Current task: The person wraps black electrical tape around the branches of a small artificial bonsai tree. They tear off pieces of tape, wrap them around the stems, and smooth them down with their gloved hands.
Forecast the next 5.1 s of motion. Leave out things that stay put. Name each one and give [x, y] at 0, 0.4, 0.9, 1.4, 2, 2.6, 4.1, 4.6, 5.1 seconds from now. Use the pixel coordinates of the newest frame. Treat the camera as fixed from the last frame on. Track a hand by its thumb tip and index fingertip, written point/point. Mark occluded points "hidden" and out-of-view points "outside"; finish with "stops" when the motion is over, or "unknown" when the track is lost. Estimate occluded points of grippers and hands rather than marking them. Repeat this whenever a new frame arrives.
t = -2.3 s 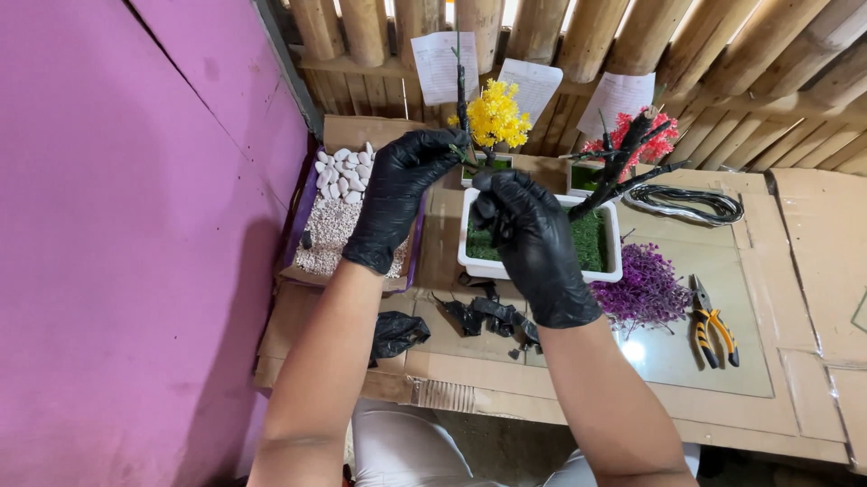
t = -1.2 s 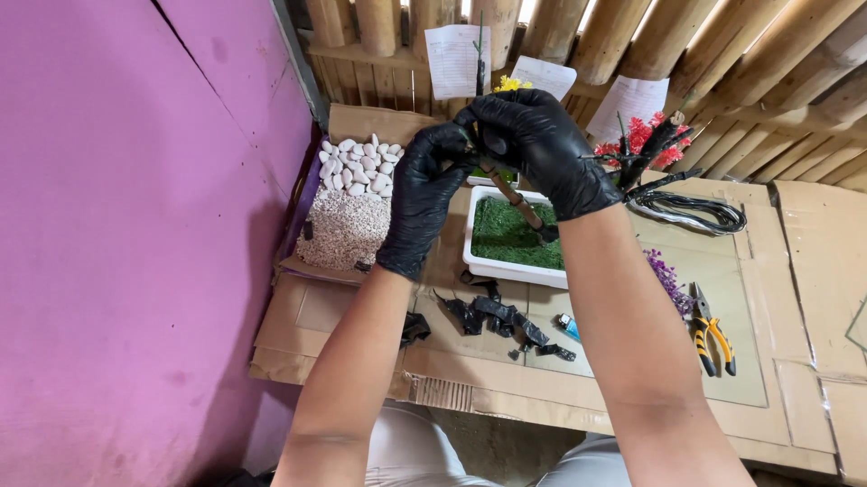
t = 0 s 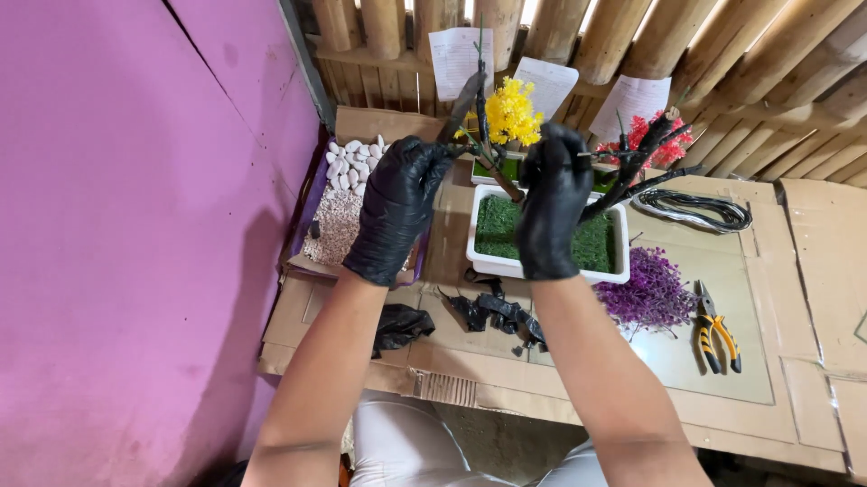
long black tape strip: [461, 108] [453, 155] [448, 168] [455, 168] [483, 139] [496, 134] [457, 165] [451, 181] [494, 169]
left hand: [446, 159]/[447, 155] [432, 185]/[430, 191] [425, 201]/[423, 208] [451, 160]/[461, 139] [439, 145]/[457, 130] [470, 141]/[468, 129] [457, 182]/[450, 183] [441, 212]/[437, 207] [476, 157]/[478, 142]
right hand: [540, 137]/[535, 135] [463, 202]/[472, 179] [443, 177]/[439, 174] [450, 174]/[441, 182] [504, 112]/[493, 122] [538, 125]/[521, 123] [468, 205]/[476, 185] [465, 195]/[461, 198] [510, 188]/[500, 189]

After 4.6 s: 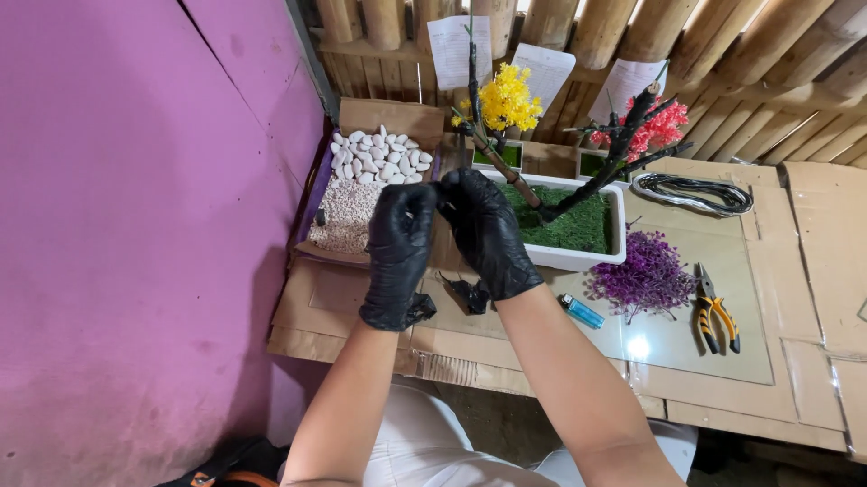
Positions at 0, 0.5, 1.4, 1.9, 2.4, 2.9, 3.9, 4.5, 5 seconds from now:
long black tape strip: [446, 162] [487, 149] [481, 121] [471, 120] [475, 112] [481, 121] [465, 126] [471, 141] [459, 146]
left hand: [436, 191]/[433, 187] [469, 137]/[470, 123] [476, 136]/[472, 125] [473, 141]/[468, 127] [471, 132]/[462, 103] [475, 132]/[470, 107] [457, 145]/[439, 111] [469, 156]/[468, 158] [462, 174]/[456, 170]
right hand: [460, 176]/[456, 179] [504, 169]/[494, 170] [495, 101]/[497, 100] [470, 102]/[470, 106] [506, 95]/[489, 94] [484, 136]/[463, 109] [467, 134]/[463, 113] [481, 138]/[477, 103] [470, 169]/[460, 156]

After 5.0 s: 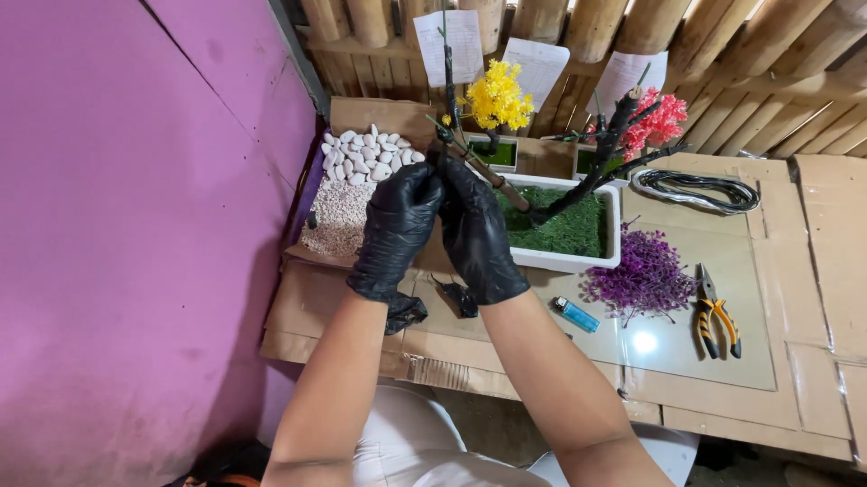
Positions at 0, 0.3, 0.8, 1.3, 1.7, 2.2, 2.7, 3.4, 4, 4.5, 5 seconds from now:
long black tape strip: [438, 150] [435, 157] [455, 156] [466, 145] [463, 136] [464, 133] [463, 126] [453, 126] [448, 122] [446, 122] [435, 123]
left hand: [441, 179]/[436, 175] [422, 178]/[422, 175] [440, 145]/[443, 130] [454, 143]/[451, 127] [452, 145]/[449, 127] [461, 136]/[450, 127] [459, 135]/[448, 131] [451, 133]/[444, 129] [456, 129]/[450, 123] [445, 124]/[444, 114] [434, 121]/[438, 118]
right hand: [449, 174]/[439, 161] [445, 172]/[437, 167] [462, 177]/[450, 175] [494, 140]/[478, 135] [491, 130]/[470, 122] [501, 127]/[494, 118] [478, 118]/[487, 104] [455, 101]/[460, 104] [430, 114]/[430, 105] [448, 109]/[451, 96] [445, 118]/[433, 110]

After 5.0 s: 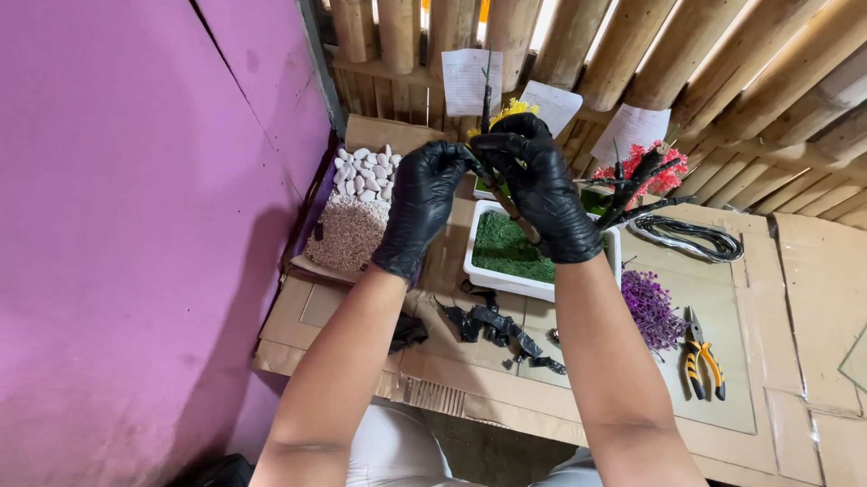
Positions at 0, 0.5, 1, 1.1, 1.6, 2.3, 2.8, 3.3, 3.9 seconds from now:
long black tape strip: [471, 154] [472, 154] [476, 157] [476, 160] [490, 160] [486, 159] [489, 162] [489, 167] [482, 167]
left hand: [468, 151]/[473, 149] [469, 149]/[474, 150] [452, 134]/[458, 129] [469, 147]/[470, 141] [487, 172]/[492, 151] [498, 152]/[502, 149] [498, 155]/[487, 153] [496, 158]/[474, 127] [493, 164]/[480, 139]
right hand: [483, 151]/[473, 142] [475, 156]/[469, 146] [480, 153]/[476, 149] [481, 156]/[477, 150] [501, 155]/[499, 153] [492, 160]/[495, 166] [502, 166]/[497, 165] [509, 170]/[502, 166] [595, 368]/[592, 346]

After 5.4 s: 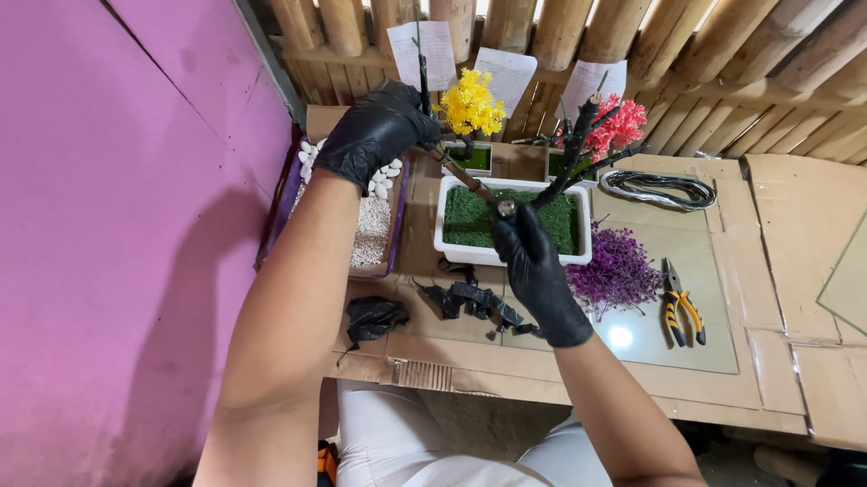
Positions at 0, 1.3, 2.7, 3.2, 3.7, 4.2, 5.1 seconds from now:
blue lighter: [508, 215] [472, 155] [473, 148] [489, 126] [485, 142] [475, 141] [492, 191]
left hand: [442, 131]/[419, 103] [439, 132]/[426, 97] [450, 129]/[433, 116] [448, 117]/[443, 102] [421, 307]/[408, 276] [454, 324]/[447, 295] [457, 315]/[450, 292]
right hand: [515, 220]/[497, 203] [454, 161]/[460, 155] [449, 167]/[449, 141] [490, 134]/[488, 122] [469, 147]/[467, 130] [461, 138]/[461, 129] [484, 201]/[492, 168]

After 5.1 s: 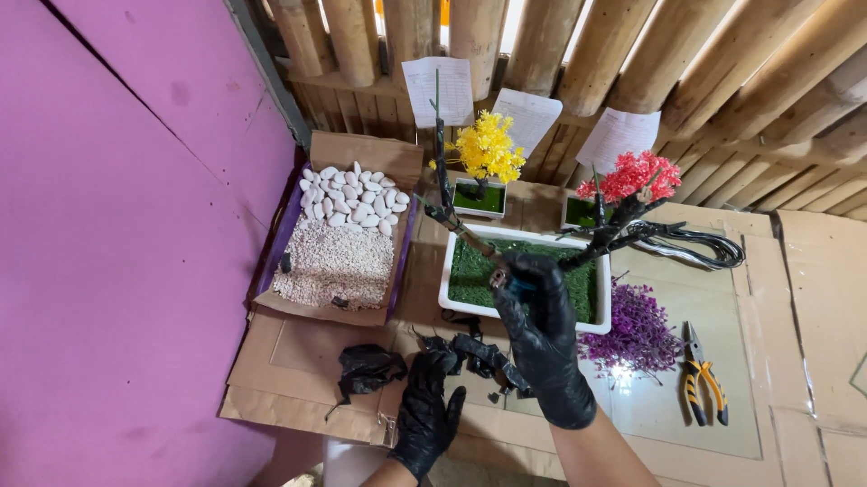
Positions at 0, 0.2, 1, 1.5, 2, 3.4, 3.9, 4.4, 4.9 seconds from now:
blue lighter: [512, 284] [554, 356] [549, 368] [546, 356] [557, 377] stops
short black tape strip: [535, 398] [535, 398] [535, 398] [535, 398] [535, 398] [533, 396] [533, 380] [530, 394] [525, 395]
left hand: [459, 386]/[453, 359] [456, 386]/[448, 358] [456, 391]/[449, 364] [457, 392]/[452, 366] [460, 389]/[456, 366] [511, 419]/[514, 402] [535, 379]/[538, 377] [529, 398]/[531, 390] [530, 412]/[533, 413]
right hand: [501, 292]/[513, 260] [541, 367]/[548, 336] [539, 377]/[543, 352] [543, 368]/[550, 345] [565, 392]/[567, 363] [545, 395]/[543, 389] [541, 394]/[544, 391] [527, 406]/[536, 388] [530, 403]/[537, 397]

